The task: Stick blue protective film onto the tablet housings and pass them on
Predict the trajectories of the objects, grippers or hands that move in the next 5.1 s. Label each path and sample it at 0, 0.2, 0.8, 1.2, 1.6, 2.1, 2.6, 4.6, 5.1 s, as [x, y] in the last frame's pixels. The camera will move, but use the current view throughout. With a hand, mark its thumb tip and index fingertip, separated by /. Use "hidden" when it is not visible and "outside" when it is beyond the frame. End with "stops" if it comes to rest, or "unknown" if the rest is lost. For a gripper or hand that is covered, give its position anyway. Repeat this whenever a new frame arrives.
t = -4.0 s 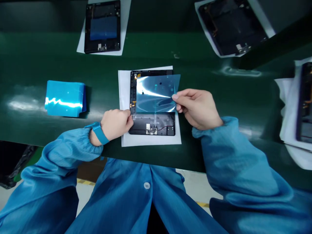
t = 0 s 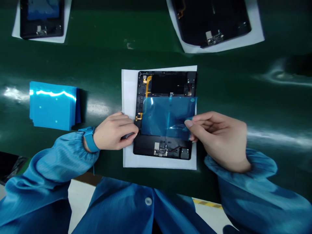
blue protective film: [168, 118] [168, 118] [168, 117] [162, 116] outside stops
black tablet housing on white sheet: [165, 115] [165, 115] [165, 115] [165, 115] [165, 115] [165, 115] [160, 120] outside outside
black tablet housing on white sheet: [212, 19] [212, 19] [212, 19] [212, 19] [212, 19] [212, 19] [212, 19] outside [44, 81]
left hand: [136, 133]/[136, 134] [136, 134]/[138, 132] [168, 132]/[179, 116] [135, 97]/[143, 88] [141, 78]/[146, 66] [153, 69]/[150, 61] [146, 72]/[143, 71] outside outside/[1, 77]
right hand: [182, 124]/[189, 122] [183, 123]/[190, 118] [207, 110]/[206, 112] [161, 133]/[157, 117] [143, 130]/[140, 111] [152, 134]/[151, 115] [183, 131]/[179, 119] unknown

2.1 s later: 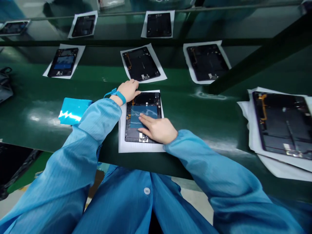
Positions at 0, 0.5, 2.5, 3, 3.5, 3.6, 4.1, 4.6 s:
black tablet housing on white sheet: [144, 117] [144, 119] [131, 59] stops
black tablet housing on white sheet: [140, 64] [140, 64] [75, 58] [92, 92] [122, 116] [128, 122] [140, 127] [140, 127]
black tablet housing on white sheet: [207, 62] [207, 62] hidden [170, 71] [206, 129] [212, 133] [210, 129] [210, 129]
left hand: [139, 92]/[137, 89] [135, 94]/[134, 94] [40, 59]/[43, 60] [65, 96]/[65, 92] unknown
right hand: [140, 129]/[139, 118] [159, 126]/[156, 120] unknown

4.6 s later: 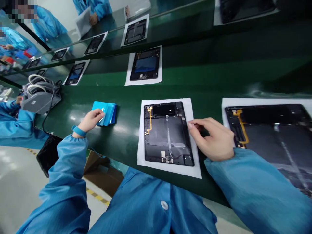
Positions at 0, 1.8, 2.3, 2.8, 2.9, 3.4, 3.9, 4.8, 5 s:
blue protective film: [103, 112] hidden hidden [149, 105] [152, 111] [168, 118] [171, 123] [170, 129] [170, 129]

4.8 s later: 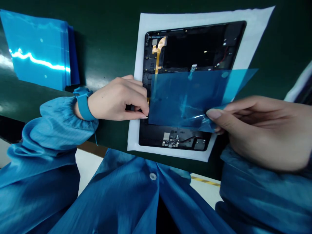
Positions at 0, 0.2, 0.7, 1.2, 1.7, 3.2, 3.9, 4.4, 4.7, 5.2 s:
blue protective film: [191, 99] [192, 98] [190, 99] [190, 99] [188, 100] [182, 98] [175, 95] stops
left hand: [155, 119]/[147, 113] [157, 124]/[146, 117] [158, 120]/[145, 111] [151, 117]/[145, 118] [151, 109]/[144, 112] [177, 107]/[190, 96] [146, 28]/[152, 9] [153, 23]/[155, 12] [152, 21]/[152, 23] [159, 7]/[154, 15]
right hand: [204, 109]/[215, 112] [203, 110]/[215, 112] [203, 110]/[215, 113] [202, 110]/[214, 112] [202, 112]/[213, 111] [270, 77]/[257, 88] [150, 113]/[151, 86] [157, 101]/[164, 72] [152, 138]/[151, 115] [190, 134]/[183, 118]

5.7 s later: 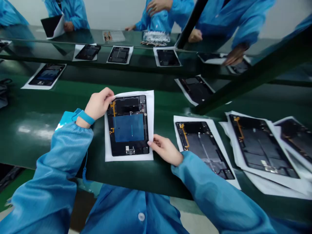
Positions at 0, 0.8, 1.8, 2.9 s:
black tablet housing on white sheet: [128, 125] hidden [122, 86] [122, 86]
blue protective film: [129, 128] hidden [122, 87] [122, 87]
black tablet housing on white sheet: [196, 89] [196, 89] [165, 80] [139, 136]
left hand: [113, 97]/[112, 98] [121, 117]/[121, 115] [133, 112]/[133, 113] [90, 126]/[82, 126]

